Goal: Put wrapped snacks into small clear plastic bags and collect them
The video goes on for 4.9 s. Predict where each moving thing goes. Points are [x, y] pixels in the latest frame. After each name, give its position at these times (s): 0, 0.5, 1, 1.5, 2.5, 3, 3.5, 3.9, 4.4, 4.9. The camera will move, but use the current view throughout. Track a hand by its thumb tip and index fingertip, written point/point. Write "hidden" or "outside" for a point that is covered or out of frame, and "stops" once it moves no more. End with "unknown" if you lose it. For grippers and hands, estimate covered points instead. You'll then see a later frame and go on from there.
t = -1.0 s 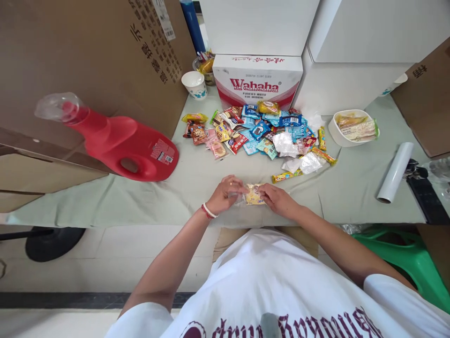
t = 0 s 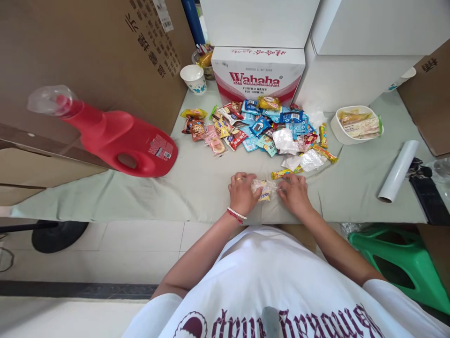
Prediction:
pale yellow snack packet: [262, 191] [256, 190] [368, 116] [350, 125] [387, 121] hidden hidden hidden hidden hidden
clear plastic bag: [266, 189] [257, 187] [368, 116] [350, 125] [387, 121] hidden hidden hidden hidden hidden
white bowl of snacks: [356, 125] [356, 125] [356, 125] [356, 125] [390, 123] [397, 89] [392, 91] stops
clear plastic bag: [311, 161] [311, 161] [311, 161] [311, 161] [311, 161] [311, 161] [311, 161] [311, 159] [279, 179] [272, 184]
left hand: [259, 187]/[254, 179] [256, 187]/[254, 191] [246, 193]/[242, 193] [236, 204]/[230, 204] [233, 201]/[228, 203] unknown
right hand: [279, 189]/[278, 183] [255, 204]/[251, 187] [380, 120]/[383, 111] [356, 108]/[363, 112] [383, 137]/[383, 126] [381, 94]/[381, 93] [377, 116]/[372, 114] [312, 165]/[308, 167] [279, 183]/[283, 188] [277, 193]/[271, 193]

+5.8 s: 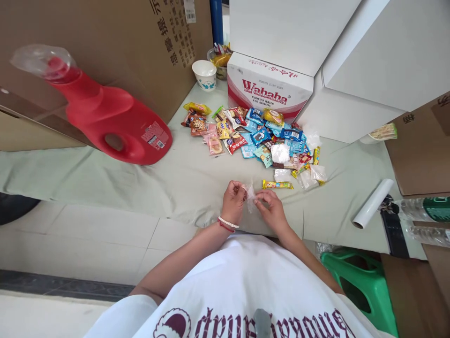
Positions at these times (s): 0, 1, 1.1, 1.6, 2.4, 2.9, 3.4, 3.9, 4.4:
red snack packet: [235, 142] [235, 142] [235, 142] [235, 142] [235, 142] [235, 142] [235, 142] [238, 140] [250, 192]
left hand: [246, 186]/[241, 189] [243, 186]/[252, 194] [237, 184]/[246, 189] [239, 190]/[249, 191] [219, 193]/[230, 194] [246, 209]/[255, 202] [237, 206]/[235, 183] [237, 213]/[232, 182] [229, 215]/[224, 184]
right hand: [255, 201]/[257, 200] [253, 191]/[254, 191] [267, 187]/[267, 188] [248, 196]/[248, 188] [271, 184]/[272, 183] [268, 182]/[268, 186] [308, 190]/[311, 191] [242, 141]/[237, 135] [248, 188]/[245, 186]

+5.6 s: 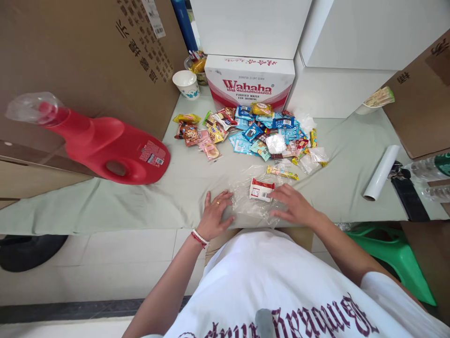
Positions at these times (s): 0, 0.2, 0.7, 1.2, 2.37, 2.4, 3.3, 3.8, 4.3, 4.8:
clear plastic bag: [253, 197] [258, 199] [258, 189] [260, 191] [270, 196] [271, 196] [265, 194] [309, 196] stops
red snack packet: [262, 191] [262, 191] [262, 191] [263, 193] [270, 195] [271, 195] [265, 194] [308, 194] [307, 195] [311, 197]
white paper cup with teal print: [186, 84] [186, 84] [186, 84] [186, 84] [186, 84] [186, 84] [186, 84] [185, 80] [244, 114] [309, 94]
left hand: [233, 216]/[235, 207] [235, 207]/[236, 206] [216, 187]/[214, 182] [255, 196]/[263, 189] [263, 192]/[264, 198] [264, 193]/[264, 197] [249, 178]/[251, 176] [199, 79]/[193, 84] [234, 109]/[231, 110] [298, 104]/[292, 106]
right hand: [269, 213]/[265, 197] [277, 224]/[272, 221] [284, 176]/[281, 173] [260, 172]/[261, 173] [276, 196]/[274, 187] [279, 193]/[279, 182] [272, 198]/[269, 189] [313, 199]/[313, 196] [311, 200]/[310, 194] [316, 203]/[311, 195]

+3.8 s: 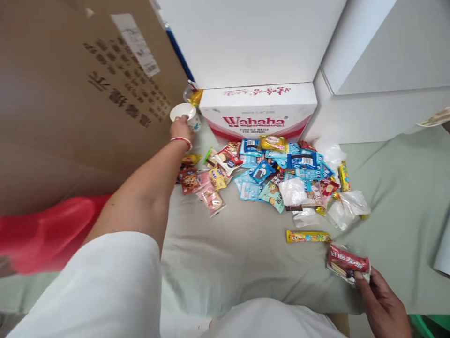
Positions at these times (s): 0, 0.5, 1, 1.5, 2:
clear plastic bag: [348, 264] [345, 265] [351, 276] [350, 274] outside
red snack packet: [348, 264] [347, 266] [355, 278] [354, 276] outside
white paper cup with teal print: [186, 117] [260, 165] [342, 125] [326, 117] [380, 282]
left hand: [200, 116]/[194, 122] [239, 174]/[236, 169] [326, 138]/[319, 143] [333, 122]/[326, 137] [338, 293]/[362, 301]
right hand: [357, 276]/[353, 262] [355, 277]/[349, 259] [364, 288]/[353, 266] [364, 287]/[353, 267] outside

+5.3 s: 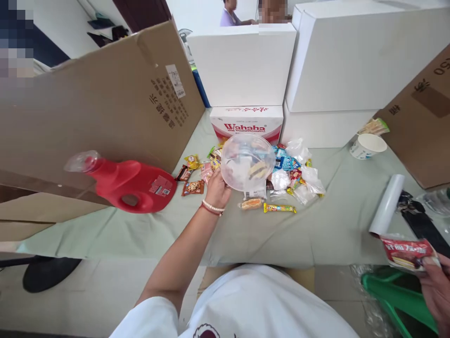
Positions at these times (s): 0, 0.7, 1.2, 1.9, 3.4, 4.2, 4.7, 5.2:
clear plastic bag: [408, 254] [293, 231] [300, 234] [344, 159] [341, 167] stops
red snack packet: [408, 254] [293, 231] [300, 234] [344, 159] [341, 167] stops
clear round plastic tub: [247, 163] [306, 235] [306, 232] [351, 156] [343, 165] stops
clear plastic bag: hidden hidden hidden hidden [261, 229] [263, 228] [269, 230] [274, 244]
left hand: [232, 165]/[230, 168] [287, 252]/[299, 250] [251, 230]/[254, 221] [227, 236]/[228, 228] [247, 225]/[247, 231] [249, 242]/[249, 249] [272, 240]/[267, 242] [241, 237]/[238, 243]
right hand: [424, 256]/[427, 244] [296, 224]/[295, 226] [321, 261]/[306, 257] [343, 164]/[342, 157] [293, 226]/[296, 230] [273, 238]/[272, 239] [273, 236]/[275, 239] [304, 227]/[307, 230]

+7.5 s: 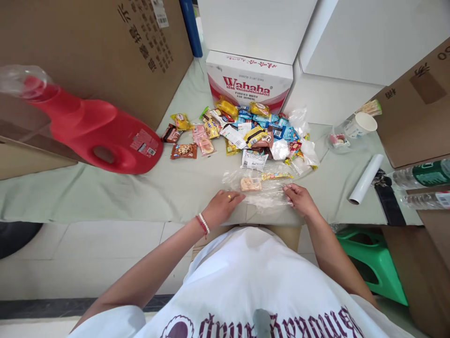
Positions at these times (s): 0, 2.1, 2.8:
clear plastic bag: [262, 191] [293, 198] [266, 206]
left hand: [235, 204]/[244, 199] [287, 207]/[283, 210] [259, 201]/[261, 204]
right hand: [282, 187]/[284, 192] [301, 172]/[299, 169] [263, 174]/[262, 170]

